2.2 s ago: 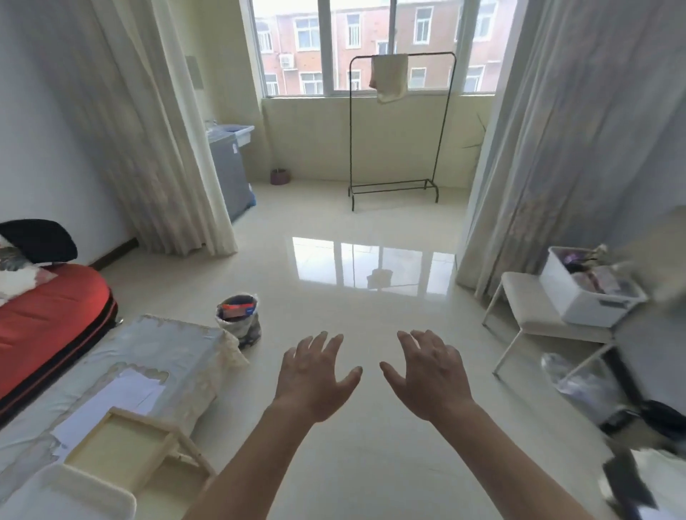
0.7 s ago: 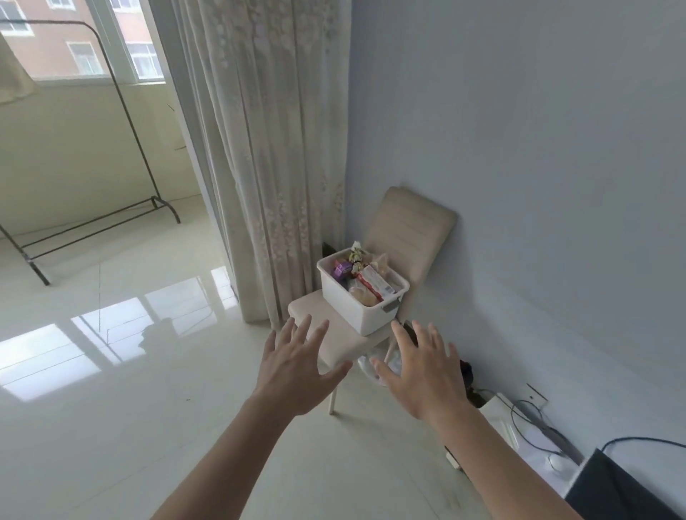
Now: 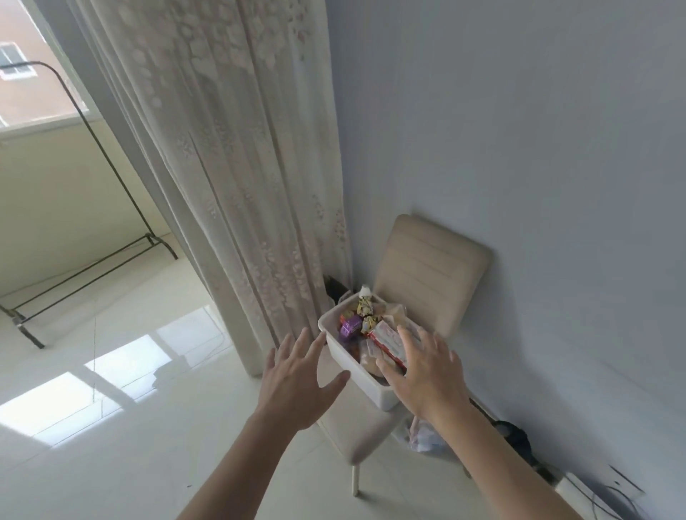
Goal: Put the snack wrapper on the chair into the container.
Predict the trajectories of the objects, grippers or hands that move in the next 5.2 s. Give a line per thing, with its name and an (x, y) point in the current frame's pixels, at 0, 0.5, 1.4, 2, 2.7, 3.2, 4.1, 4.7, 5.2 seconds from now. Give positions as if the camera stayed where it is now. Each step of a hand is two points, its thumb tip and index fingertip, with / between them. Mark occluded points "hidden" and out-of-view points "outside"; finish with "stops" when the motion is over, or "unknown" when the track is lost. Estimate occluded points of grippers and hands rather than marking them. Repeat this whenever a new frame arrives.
yellow snack packets: (367, 314) (367, 314) (367, 314) (367, 314) (369, 315) (368, 302) (394, 256) (473, 379) hidden
red and white snack packet: (388, 343) (388, 343) (388, 343) (388, 343) (393, 342) (397, 329) (448, 289) outside hidden
left hand: (348, 369)/(324, 325) (361, 304)/(352, 276) (369, 293)/(374, 276) (370, 325)/(376, 308) (373, 330)/(377, 318) (373, 316)/(374, 304) (395, 279)/(401, 260) (445, 418)/(489, 399) unknown
right hand: (380, 356)/(399, 324) (390, 315)/(411, 296) (386, 309)/(407, 296) (381, 343)/(401, 330) (383, 349)/(401, 334) (387, 337)/(404, 320) (434, 301)/(462, 279) outside unknown

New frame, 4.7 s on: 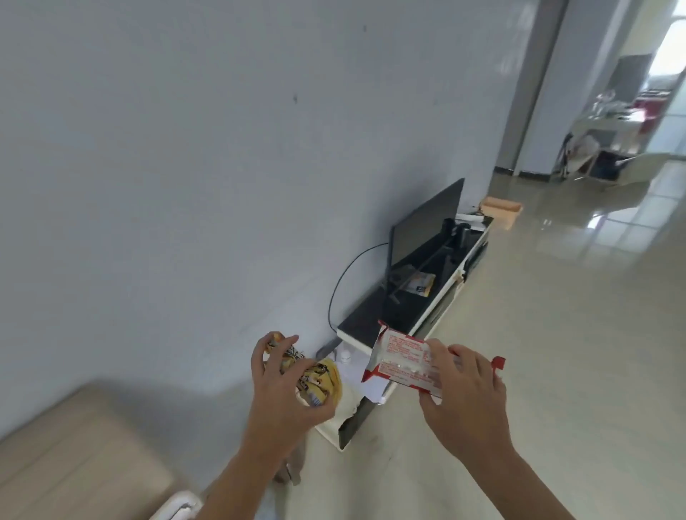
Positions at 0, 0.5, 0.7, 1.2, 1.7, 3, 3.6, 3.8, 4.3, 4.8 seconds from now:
yellow snack packets: (307, 374) (573, 350) (668, 356) outside outside outside outside outside outside outside
red and white snack packet: (423, 365) outside outside outside outside outside outside outside outside outside
left hand: (334, 408)/(319, 367) (627, 384)/(601, 348) outside outside outside outside outside outside outside outside
right hand: (416, 401)/(432, 350) outside outside outside outside outside outside outside outside outside

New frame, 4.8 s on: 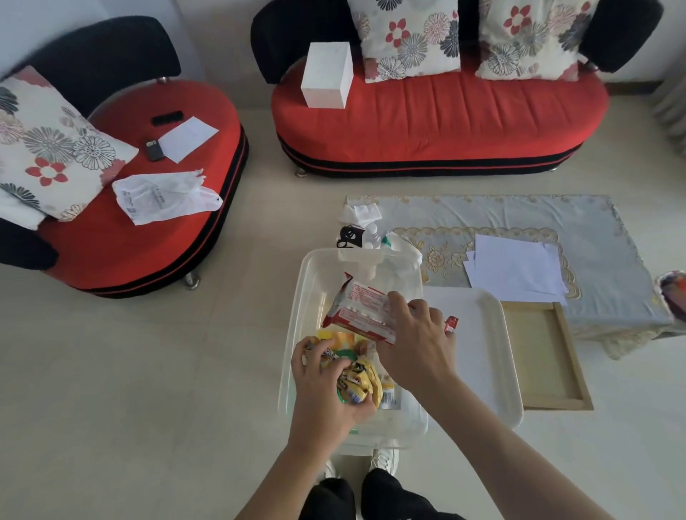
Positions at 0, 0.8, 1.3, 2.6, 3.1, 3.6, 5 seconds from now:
yellow snack packets: (353, 378) (364, 397) (364, 397) hidden hidden hidden hidden
left hand: (371, 399)/(350, 370) (361, 391)/(335, 338) (356, 356)/(338, 294) outside unknown
right hand: (381, 336)/(392, 294) (356, 338)/(385, 292) (381, 331)/(423, 284) outside unknown

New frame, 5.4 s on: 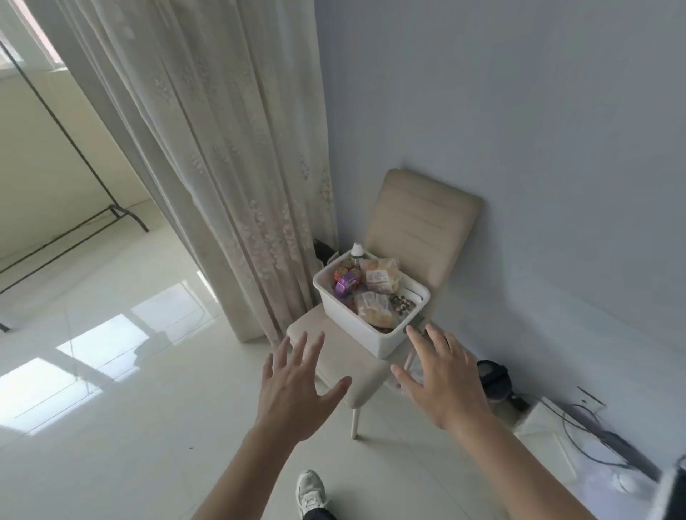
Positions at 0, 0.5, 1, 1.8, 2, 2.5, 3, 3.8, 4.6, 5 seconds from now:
bread in clear wrapper: (381, 276) (381, 276) (381, 276) (381, 276) (381, 276) (381, 276) (385, 277) (386, 277) (405, 230) (445, 237)
bread in clear wrapper: (376, 310) (376, 310) (376, 310) (376, 310) (376, 310) (376, 310) (371, 306) (370, 310) (395, 270) (440, 307)
left hand: (348, 376)/(320, 327) (340, 285)/(333, 254) (337, 283)/(331, 257) (380, 254)/(379, 232) (381, 268)/(385, 245) (378, 278)/(386, 256) (386, 287)/(393, 263) (383, 283)/(389, 264) (398, 239)/(406, 213) (436, 250)/(448, 219)
right hand: (395, 362)/(411, 324) (369, 297)/(395, 272) (368, 288)/(394, 276) (393, 268)/(412, 262) (382, 276)/(401, 268) (368, 292)/(387, 289) (359, 301)/(382, 294) (364, 310)/(377, 298) (383, 273)/(403, 253) (418, 307)/(453, 288)

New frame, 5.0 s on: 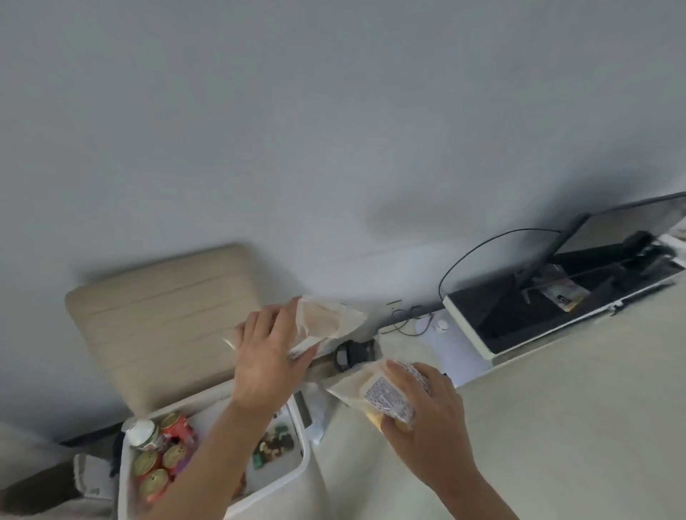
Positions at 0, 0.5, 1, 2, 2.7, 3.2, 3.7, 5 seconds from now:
bread in clear wrapper: (307, 325) (656, 460) outside outside outside outside outside hidden
bread in clear wrapper: (386, 393) outside outside outside hidden hidden hidden hidden
left hand: (316, 347)/(297, 306) (672, 509)/(642, 440) outside outside outside outside outside unknown
right hand: (383, 423)/(389, 367) outside outside unknown

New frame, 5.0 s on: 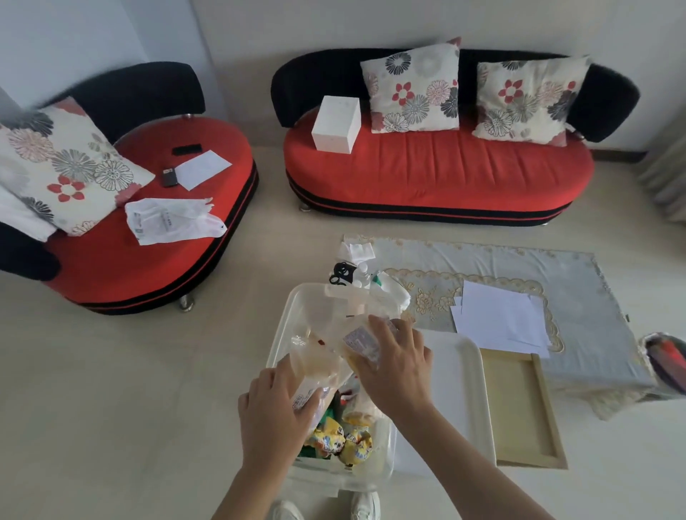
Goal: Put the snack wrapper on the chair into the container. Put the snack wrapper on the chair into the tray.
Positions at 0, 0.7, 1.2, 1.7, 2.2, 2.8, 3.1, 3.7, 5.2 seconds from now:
bread in clear wrapper: (314, 373) (294, 419) (294, 419) (294, 419) (294, 419) hidden hidden hidden hidden
bread in clear wrapper: (362, 340) (340, 344) (340, 344) (340, 344) (340, 344) hidden hidden hidden hidden
left hand: (322, 391)/(290, 361) (323, 390)/(300, 329) (322, 390)/(316, 314) (371, 445)/(385, 350) outside unknown
right hand: (352, 353)/(371, 318) (351, 367)/(376, 321) (363, 385)/(408, 336) (439, 497)/(518, 459) outside unknown

